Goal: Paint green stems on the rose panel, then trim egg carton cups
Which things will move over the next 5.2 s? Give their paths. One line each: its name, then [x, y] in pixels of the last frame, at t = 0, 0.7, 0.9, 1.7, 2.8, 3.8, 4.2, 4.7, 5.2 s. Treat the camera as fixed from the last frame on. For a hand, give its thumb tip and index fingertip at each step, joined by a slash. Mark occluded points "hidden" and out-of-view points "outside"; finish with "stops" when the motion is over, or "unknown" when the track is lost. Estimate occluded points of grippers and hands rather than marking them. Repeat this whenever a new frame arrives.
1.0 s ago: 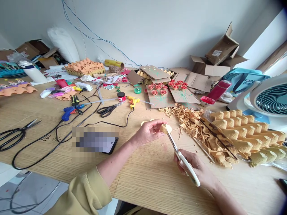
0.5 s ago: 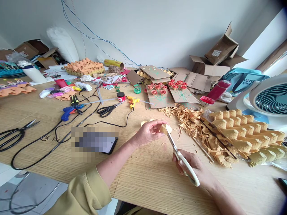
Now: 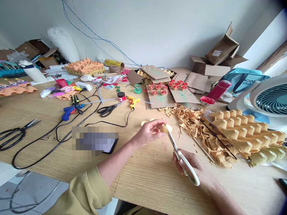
left hand: [166, 134]/[168, 124] [167, 134]/[168, 124] [167, 134]/[168, 124] [163, 129]/[165, 119] [168, 132]/[167, 130] [169, 132]/[166, 132] stops
right hand: [177, 160]/[176, 165] [177, 159]/[181, 169] [175, 159]/[181, 168] [179, 158]/[177, 165] stops

